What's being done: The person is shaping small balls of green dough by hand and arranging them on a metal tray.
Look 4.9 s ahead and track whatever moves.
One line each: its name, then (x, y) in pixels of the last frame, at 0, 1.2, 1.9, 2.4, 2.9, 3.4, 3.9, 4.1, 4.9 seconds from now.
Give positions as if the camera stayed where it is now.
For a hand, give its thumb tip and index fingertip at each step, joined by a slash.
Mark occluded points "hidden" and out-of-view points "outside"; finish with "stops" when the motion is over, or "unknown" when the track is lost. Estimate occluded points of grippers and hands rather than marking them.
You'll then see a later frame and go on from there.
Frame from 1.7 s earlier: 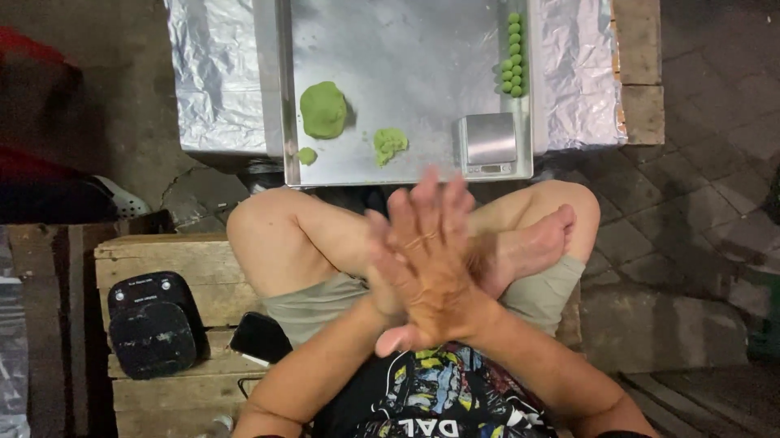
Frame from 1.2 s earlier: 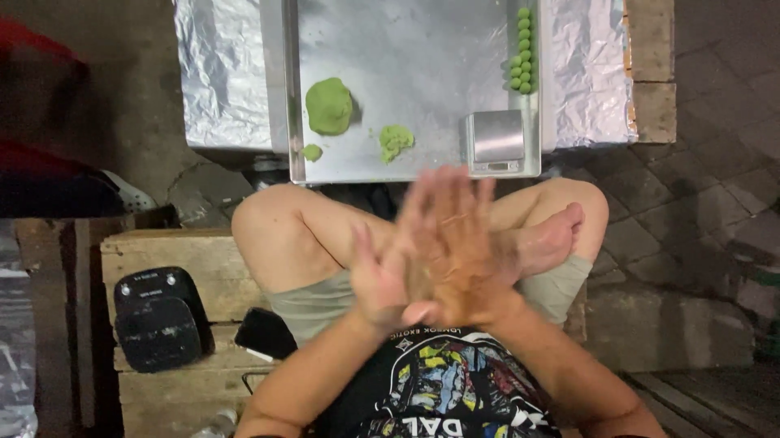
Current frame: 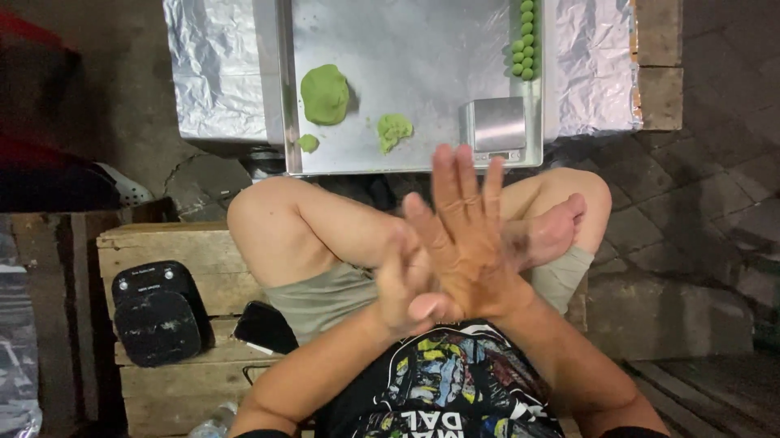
green dough ball: hidden hidden hidden (493, 47) (504, 44) (515, 43) stops
left hand: (365, 200)/(436, 161) (417, 213)/(429, 161) (467, 85)/(470, 88) (502, 42)/(500, 38) (510, 34)/(515, 34) (423, 75)/(424, 69) (377, 143)/(378, 122) (374, 145)/(377, 132) (380, 148)/(389, 123)
right hand: (417, 327)/(405, 211) (415, 248)/(415, 153) (551, 229)/(575, 188) (541, 220)/(557, 195) (536, 217)/(552, 197) (552, 202)/(568, 183) (403, 145)/(405, 130) (391, 149)/(394, 126) (399, 139)/(402, 133)

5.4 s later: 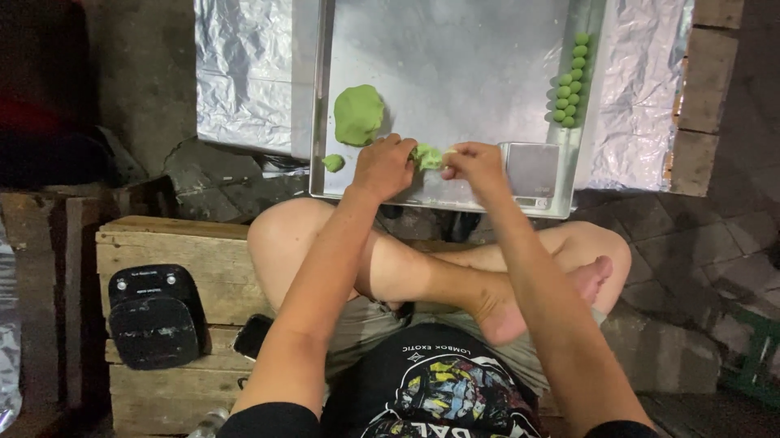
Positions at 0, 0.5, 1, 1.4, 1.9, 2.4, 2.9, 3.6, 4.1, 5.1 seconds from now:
small pale green dough piece: (446, 159) (523, 175) (522, 175) (522, 175) (522, 175) (521, 176) (475, 200) (455, 228) (451, 234) (460, 227)
left hand: (411, 163)/(414, 147) (409, 164)/(413, 147) (409, 167)/(417, 148) (407, 169)/(417, 149) (411, 167)/(416, 150) (419, 162)/(413, 138) (447, 194)/(450, 183) (447, 215)/(458, 216) (443, 216)/(454, 214) (455, 226)/(455, 218)
right hand: (449, 160)/(447, 153) (531, 168)/(530, 167) (436, 169)/(441, 159) (429, 169)/(435, 170) (525, 168)/(523, 169) (528, 169)/(534, 176) (479, 196)/(477, 190) (453, 224)/(451, 213) (444, 232)/(447, 214) (465, 216)/(460, 214)

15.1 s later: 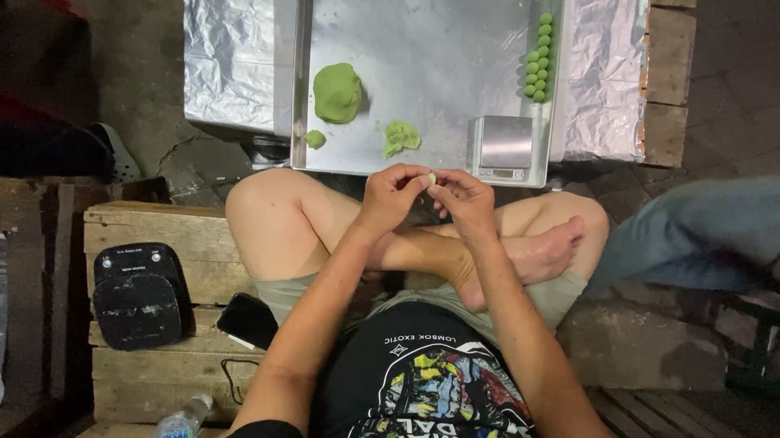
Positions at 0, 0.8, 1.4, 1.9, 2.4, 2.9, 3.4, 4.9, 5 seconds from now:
right hand: (431, 187)/(437, 174) (438, 180)/(439, 182) (439, 184)/(437, 189) (446, 177)/(443, 179) (442, 183)/(441, 185) stops

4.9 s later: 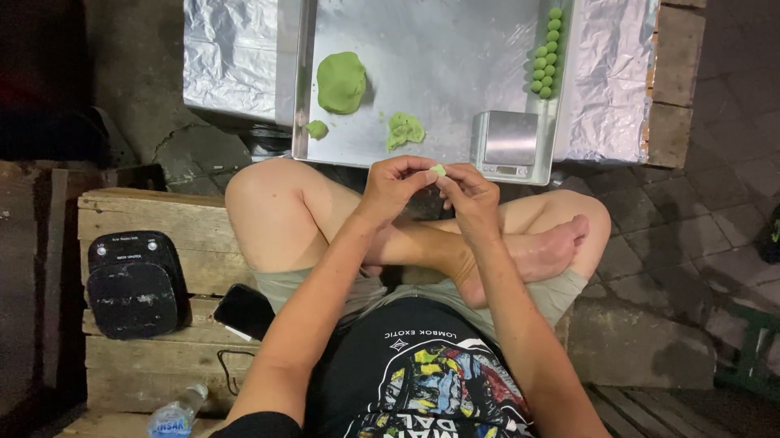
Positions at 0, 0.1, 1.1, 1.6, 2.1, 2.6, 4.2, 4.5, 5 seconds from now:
small pale green dough piece: (438, 172) (440, 171) (431, 173) (432, 212) (442, 235) (459, 275) hidden hidden hidden
left hand: (437, 173)/(436, 165) (437, 174)/(435, 165) (430, 174)/(432, 166) (416, 162)/(420, 146) (401, 249)/(426, 156) (413, 261)/(465, 182) (402, 229)/(465, 187) (389, 222)/(457, 161) (413, 253)/(463, 208)
right hand: (439, 178)/(441, 166) (441, 176)/(439, 164) (432, 183)/(433, 170) (433, 219)/(430, 200) (454, 304)/(461, 189) (595, 237)/(515, 166) (432, 360)/(460, 247) (421, 369)/(452, 240) (452, 358)/(492, 222)

